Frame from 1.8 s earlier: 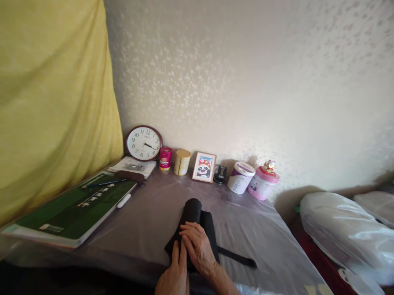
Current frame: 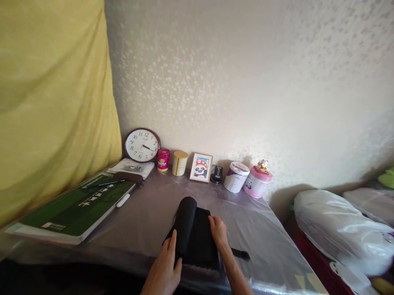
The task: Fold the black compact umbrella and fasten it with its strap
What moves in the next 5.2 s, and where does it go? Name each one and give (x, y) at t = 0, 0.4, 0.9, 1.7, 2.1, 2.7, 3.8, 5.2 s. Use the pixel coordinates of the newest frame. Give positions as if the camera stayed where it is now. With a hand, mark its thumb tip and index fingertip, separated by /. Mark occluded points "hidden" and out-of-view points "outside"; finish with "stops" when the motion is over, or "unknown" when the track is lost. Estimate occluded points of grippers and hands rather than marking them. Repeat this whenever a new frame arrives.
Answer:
left hand: (175, 255)/(174, 230) (176, 260)/(177, 233) (175, 261)/(177, 239) (176, 264)/(178, 238) (176, 264)/(176, 237) (178, 262)/(175, 235) (176, 262)/(175, 237) (176, 261)/(179, 233)
right hand: (210, 215)/(207, 220) (196, 204)/(195, 207) (183, 207)/(183, 205) (182, 228)/(176, 227) (182, 203)/(177, 205) (211, 213)/(208, 216) (190, 210)/(191, 205) (179, 215)/(182, 205)

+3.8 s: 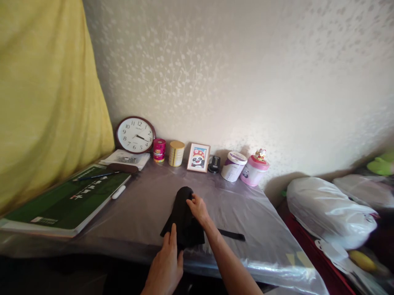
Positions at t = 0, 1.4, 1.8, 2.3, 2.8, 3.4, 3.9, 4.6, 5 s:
black compact umbrella: (182, 217) (179, 217) (180, 215) (180, 217) (181, 217) (180, 217) (180, 217) (177, 216) (173, 219)
left hand: (176, 249)/(174, 225) (176, 248)/(178, 222) (174, 248)/(174, 224) (175, 248)/(173, 224) (174, 245)/(169, 222) (174, 244)/(168, 223) (173, 245)/(168, 223) (171, 245)/(165, 224) (169, 244)/(161, 228)
right hand: (188, 200)/(190, 195) (178, 205)/(180, 195) (182, 213)/(176, 210) (181, 189)/(176, 189) (202, 198)/(198, 201) (193, 204)/(188, 201) (192, 201)/(188, 201) (182, 204)/(182, 195) (172, 204)/(175, 197)

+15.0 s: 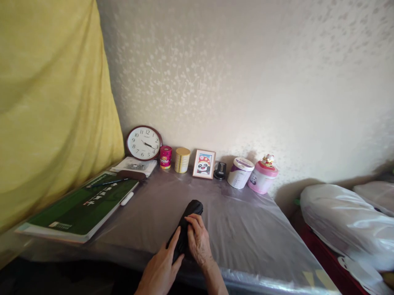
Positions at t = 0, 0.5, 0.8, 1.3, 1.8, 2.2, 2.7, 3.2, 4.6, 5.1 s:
black compact umbrella: (185, 229) (185, 228) (185, 228) (184, 231) (182, 233) (184, 232) (181, 233) (174, 227) (198, 217) (190, 214)
left hand: (178, 253)/(179, 229) (178, 252)/(183, 232) (178, 254)/(183, 235) (175, 261)/(176, 236) (163, 278)/(175, 240) (161, 277)/(172, 242) (165, 267)/(167, 239) (145, 261)/(158, 229) (174, 246)/(176, 240) (186, 242)/(184, 235)
right hand: (191, 227)/(185, 220) (193, 231)/(192, 232) (186, 226)/(184, 228) (185, 219)/(184, 219) (186, 227)/(173, 220) (200, 225)/(194, 224) (224, 231)/(220, 230) (225, 234)/(219, 232) unknown

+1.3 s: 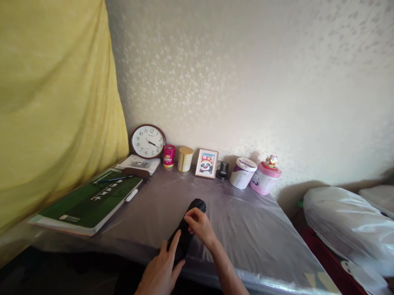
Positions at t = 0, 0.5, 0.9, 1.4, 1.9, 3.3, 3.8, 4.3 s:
black compact umbrella: (187, 228) (185, 229) (187, 229) (184, 230) (177, 223) (202, 214) (193, 211) (198, 218)
left hand: (178, 256)/(179, 232) (167, 272)/(178, 236) (165, 270)/(175, 238) (168, 261)/(170, 234) (149, 255)/(162, 225) (179, 241)/(180, 236) (188, 239)/(187, 231) (184, 249)/(180, 228)
right hand: (188, 217)/(187, 216) (188, 223)/(176, 217) (202, 223)/(196, 221) (226, 229)/(222, 228) (226, 232)/(221, 230) unknown

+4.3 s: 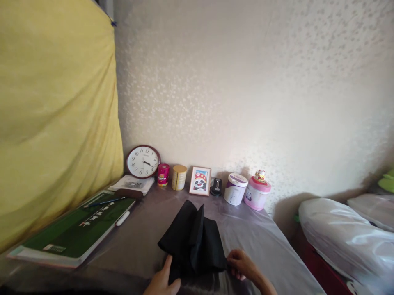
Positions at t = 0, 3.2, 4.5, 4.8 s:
black compact umbrella: (191, 240) (199, 251) (196, 252) (195, 252)
left hand: (176, 277)/(172, 253) (178, 291)/(194, 259) (183, 290)/(188, 264) (184, 293)/(190, 270)

